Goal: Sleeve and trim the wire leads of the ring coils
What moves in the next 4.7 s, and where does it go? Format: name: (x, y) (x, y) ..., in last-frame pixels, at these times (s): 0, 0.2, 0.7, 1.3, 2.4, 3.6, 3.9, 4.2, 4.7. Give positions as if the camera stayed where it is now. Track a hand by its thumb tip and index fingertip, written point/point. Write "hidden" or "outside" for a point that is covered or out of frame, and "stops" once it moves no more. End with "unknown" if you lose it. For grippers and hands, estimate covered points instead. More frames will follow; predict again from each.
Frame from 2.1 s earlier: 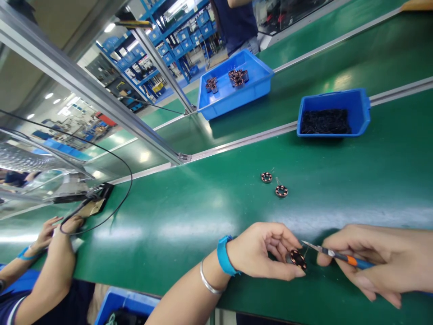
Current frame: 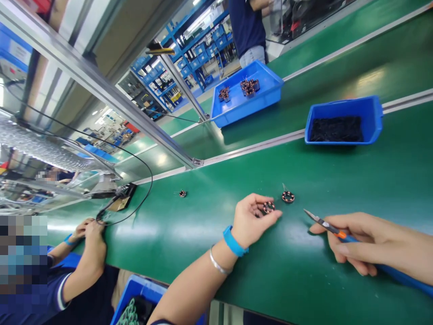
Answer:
blue-handled cutting pliers: (342, 236) (338, 249) (335, 250) (335, 255) (344, 269) (340, 268) (340, 265) (344, 266) (343, 270)
copper-wound ring coil: (267, 209) (276, 235) (270, 230) (275, 240) (279, 257) (283, 257) stops
left hand: (288, 212)/(272, 204) (311, 264)/(277, 233) (289, 243)/(289, 229) (295, 260)/(297, 241) (294, 281)/(303, 264) (300, 288)/(309, 264) (302, 286)/(309, 264) (304, 286)/(310, 263) (305, 286)/(313, 265)
right hand: (326, 240)/(307, 234) (325, 256)/(306, 251) (324, 258)/(302, 252) (322, 266)/(307, 263) (336, 293)/(314, 274) (327, 281)/(318, 278) (324, 277)/(317, 277) (331, 279)/(315, 272) (328, 284)/(316, 276)

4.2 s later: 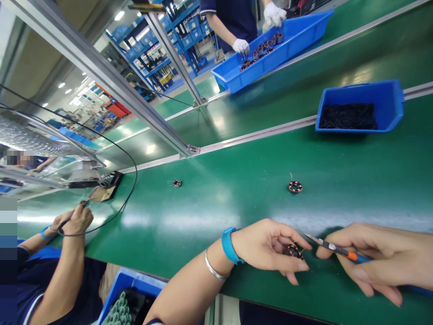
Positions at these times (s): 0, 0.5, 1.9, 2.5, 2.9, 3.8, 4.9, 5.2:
blue-handled cutting pliers: (352, 256) (350, 259) (353, 207) (350, 204) (357, 196) hidden (369, 247) (367, 247)
copper-wound ring coil: (294, 252) (294, 251) (187, 187) stops
copper-wound ring coil: (295, 187) (295, 187) (295, 187) (311, 222) (321, 233) (308, 233) stops
left hand: (312, 278)/(315, 253) (313, 278)/(318, 255) (223, 200)/(215, 187) (336, 244)/(304, 219) (360, 275)/(306, 229) (328, 259)/(317, 228) (334, 266)/(312, 231) (335, 277)/(314, 230)
right hand: (342, 270)/(318, 261) (338, 275)/(318, 265) (338, 212)/(305, 204) (332, 213)/(313, 209) (327, 202)/(318, 190) unknown

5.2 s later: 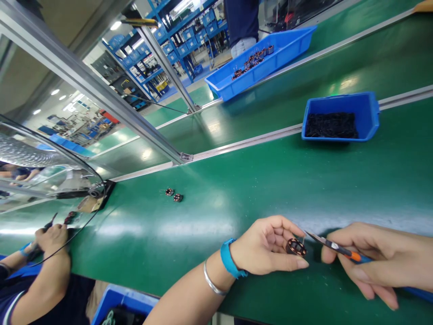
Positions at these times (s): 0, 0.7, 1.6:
copper-wound ring coil: (296, 248) (297, 250) (300, 263)
left hand: (322, 291)/(303, 240) (319, 294)/(304, 240) (312, 287)/(312, 257)
right hand: (338, 267)/(324, 262) (338, 256)/(321, 257) (335, 276)/(323, 271)

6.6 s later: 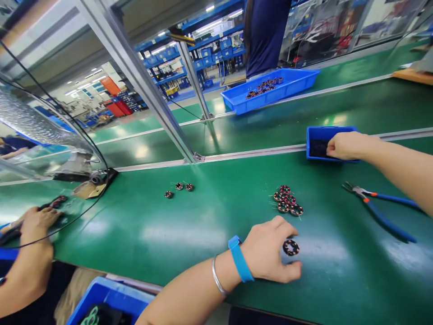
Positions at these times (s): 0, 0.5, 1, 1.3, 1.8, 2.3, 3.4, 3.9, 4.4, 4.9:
copper-wound ring coil: (283, 207) (283, 207) (283, 207) (283, 207) (283, 207) (283, 207) (283, 207) (283, 207) (283, 214) (283, 222)
left hand: (298, 267)/(297, 242) (296, 246)/(296, 241) (298, 247)/(294, 244) (298, 248)/(294, 244) (299, 248)/(293, 244) (298, 248)/(295, 237) (302, 256)/(302, 227) (279, 216)/(283, 207) (291, 230)/(283, 213) (288, 233)/(288, 225)

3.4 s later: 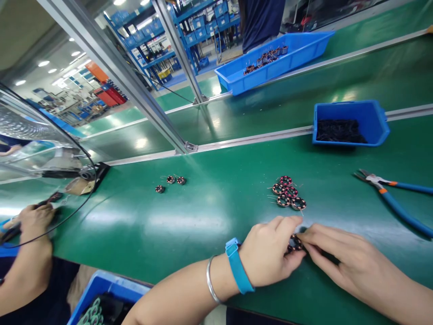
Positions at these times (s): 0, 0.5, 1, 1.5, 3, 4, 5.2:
copper-wound ring coil: (295, 243) (300, 251) stops
copper-wound ring coil: (283, 201) (283, 201) (282, 209) (282, 219) (287, 222) (288, 224) hidden
copper-wound ring coil: (298, 204) (298, 204) (298, 204) (298, 204) (298, 204) (298, 204) (292, 214)
left hand: (303, 255)/(303, 223) (278, 210)/(283, 200) (291, 225)/(283, 207) (288, 229)/(288, 220) (293, 232)/(292, 223) (296, 234)/(291, 224) (299, 218)/(295, 211)
right hand: (308, 243)/(297, 248) (319, 121)/(327, 127) (329, 112)/(340, 130) (301, 228)/(310, 241) (311, 220)/(305, 227) (302, 224)/(299, 233) (309, 209)/(305, 212)

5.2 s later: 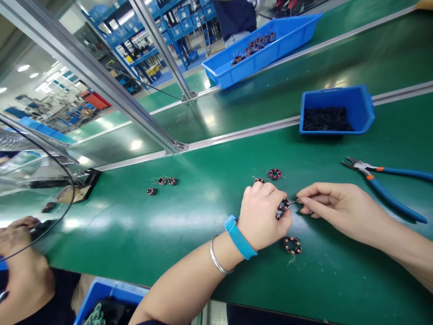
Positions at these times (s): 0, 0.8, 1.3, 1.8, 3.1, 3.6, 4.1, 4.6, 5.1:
left hand: (289, 210)/(285, 203) (290, 209)/(285, 204) (289, 209)/(285, 202) (290, 208)/(286, 202) (282, 210)/(278, 211) (288, 214)/(279, 212) (283, 209)/(279, 198) (266, 202)/(273, 195) (279, 203)/(273, 192)
right hand: (296, 201)/(295, 204) (296, 196)/(295, 201) (298, 194)/(291, 197) (293, 200)/(294, 207) (294, 209)/(295, 219) (301, 209)/(289, 208) (299, 200)/(301, 213) (298, 177)/(308, 203) (278, 168)/(293, 190)

